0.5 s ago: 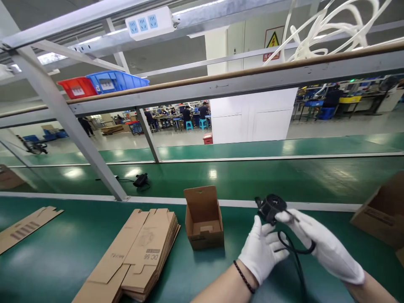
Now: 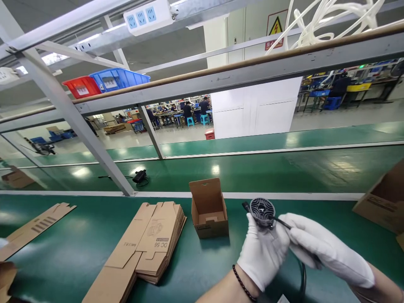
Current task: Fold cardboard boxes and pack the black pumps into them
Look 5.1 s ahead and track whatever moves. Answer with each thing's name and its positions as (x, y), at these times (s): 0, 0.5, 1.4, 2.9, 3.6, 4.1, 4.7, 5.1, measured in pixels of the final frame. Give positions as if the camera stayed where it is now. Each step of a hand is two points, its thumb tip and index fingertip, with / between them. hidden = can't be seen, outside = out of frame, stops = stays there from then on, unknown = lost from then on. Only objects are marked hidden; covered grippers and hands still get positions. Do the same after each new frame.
black pump with cable and controller: (262, 211) (245, 227) (224, 233) hidden (220, 218) (216, 226) (216, 222) (216, 216)
brown cardboard box: (209, 210) (209, 210) (209, 210) (218, 207) (223, 211) stops
left hand: (247, 211)/(273, 219) (263, 255)/(243, 211) (245, 242)/(220, 217) (214, 231)/(195, 195) (210, 234)/(212, 222) (214, 236)/(216, 222) stops
right hand: (285, 231)/(287, 247) (298, 254)/(303, 260) (236, 261)/(231, 220) (207, 218)/(213, 215) (281, 239)/(281, 232) (248, 228)/(239, 226) (245, 229)/(231, 233) (237, 216)/(225, 210)

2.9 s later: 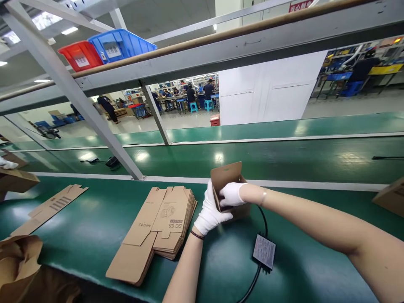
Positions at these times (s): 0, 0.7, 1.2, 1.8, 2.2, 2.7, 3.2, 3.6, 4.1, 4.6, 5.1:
black pump with cable and controller: hidden (240, 204) (249, 214) (248, 209) (245, 203) (240, 203) (240, 196) (252, 198) (236, 201) (234, 202) (228, 198)
brown cardboard box: (231, 194) (236, 197) (236, 197) (236, 197) (236, 197) (236, 197) (236, 197) (236, 197) (241, 197) stops
brown cardboard box: (153, 227) (153, 227) (153, 227) (153, 227) (153, 227) (153, 227) (153, 227) (153, 227) (153, 227) (164, 221) (162, 222)
left hand: (228, 215)/(208, 181) (224, 219)/(225, 207) (228, 221)/(229, 207) (229, 220)/(229, 206) (229, 219)/(230, 206) (228, 211)/(228, 210) (228, 190)/(226, 190) (228, 199)/(229, 201) (186, 182)/(188, 179) (172, 189)/(159, 187) (169, 189)/(158, 191)
right hand: (220, 203)/(226, 201) (296, 225)/(296, 220) (269, 215)/(268, 214) (267, 216)/(255, 220) (254, 202)/(241, 196) (230, 201)/(233, 194) (233, 194)/(235, 190) (233, 203)/(235, 199) (235, 206)/(238, 202) (237, 211)/(238, 205) (231, 207)/(233, 204)

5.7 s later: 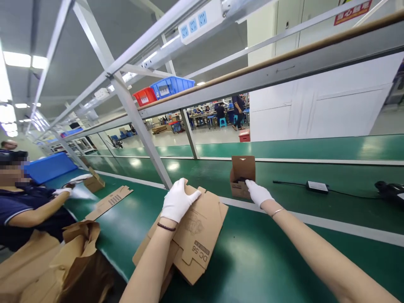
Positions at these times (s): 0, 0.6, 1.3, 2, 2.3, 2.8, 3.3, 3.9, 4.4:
black pump with cable and controller: (242, 179) (245, 187) (245, 187) (245, 187) (245, 187) hidden hidden hidden hidden
brown cardboard box: (242, 178) (216, 174) stops
brown cardboard box: (188, 233) (264, 245) (319, 275) (306, 255) (296, 249) (266, 221) (234, 211) (232, 210) (236, 214)
left hand: (197, 189)/(187, 184) (243, 186)/(228, 176) (243, 219)/(239, 218) (265, 232)/(264, 213) (258, 234)/(271, 243) (246, 224)/(235, 202) (201, 209)/(203, 200) (199, 207)/(198, 197) (204, 210)/(203, 200)
right hand: (245, 189)/(245, 183) (309, 211)/(277, 187) (343, 237)/(286, 197) (320, 243)/(303, 222) (315, 248)/(305, 251) (336, 214)/(307, 192) (279, 209)/(275, 203) (290, 212)/(279, 217) (277, 217)/(275, 215)

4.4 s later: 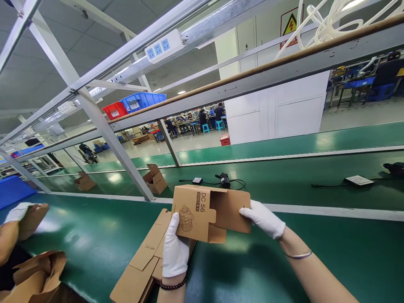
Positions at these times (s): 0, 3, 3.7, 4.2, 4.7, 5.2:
brown cardboard box: (203, 214) (217, 220) (217, 220) (217, 220) (217, 220) (228, 221)
black pump with cable and controller: (396, 170) (292, 185) (240, 283) (227, 271) (209, 227) (218, 227)
left hand: (177, 216)/(177, 206) (268, 240)/(256, 216) outside/(262, 301) (256, 295)/(242, 262) (214, 253)/(193, 204) (226, 243)/(207, 201)
right hand: (238, 210)/(238, 210) (298, 182)/(285, 193) (263, 288)/(272, 296) (241, 276)/(234, 251) (235, 224)/(225, 201) (219, 231)/(219, 226)

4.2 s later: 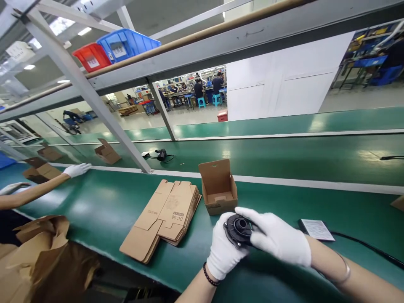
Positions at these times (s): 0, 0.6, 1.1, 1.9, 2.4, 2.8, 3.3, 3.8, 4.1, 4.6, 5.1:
brown cardboard box: (218, 189) (218, 189) (228, 190) (230, 188) (232, 185) stops
black pump with cable and controller: (239, 230) (236, 188) (233, 194) (232, 196) (237, 190) (238, 193) (229, 188) (236, 193) (238, 191) (240, 193) (237, 193)
left hand: (253, 245)/(241, 223) (216, 216)/(194, 175) (225, 208)/(208, 172) (223, 202)/(217, 173) (230, 202)/(229, 191) (233, 202)/(232, 195) (223, 190)/(221, 187) (224, 185)/(222, 187) (219, 193)/(220, 191) unknown
right hand: (243, 233)/(236, 214) (241, 192)/(230, 172) (220, 199)/(220, 194) (247, 187)/(247, 183) (277, 180)/(278, 176) (238, 184)/(234, 182) (229, 190)/(231, 185) (227, 189)/(232, 187) (228, 194)/(232, 190) (227, 192)/(232, 190) (223, 192)/(227, 189)

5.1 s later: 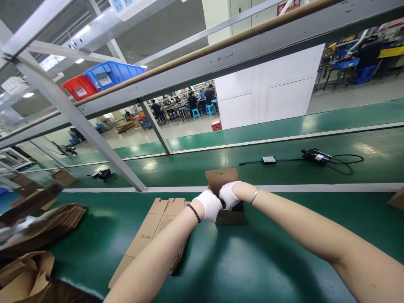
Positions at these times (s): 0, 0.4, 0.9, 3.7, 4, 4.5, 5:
brown cardboard box: (227, 199) (222, 192) (173, 163) stops
black pump with cable and controller: (232, 206) (230, 201) (192, 169) hidden hidden hidden hidden
brown cardboard box: (151, 233) (151, 233) (151, 233) (255, 199) (254, 202) (255, 202) (214, 177)
left hand: (210, 217)/(214, 213) (219, 204)/(218, 203) (172, 185)/(166, 180) (231, 196)/(230, 183) (226, 198)/(237, 200) (264, 238)/(253, 197) (181, 179)/(186, 170)
right hand: (217, 208)/(221, 203) (243, 180)/(238, 177) unknown

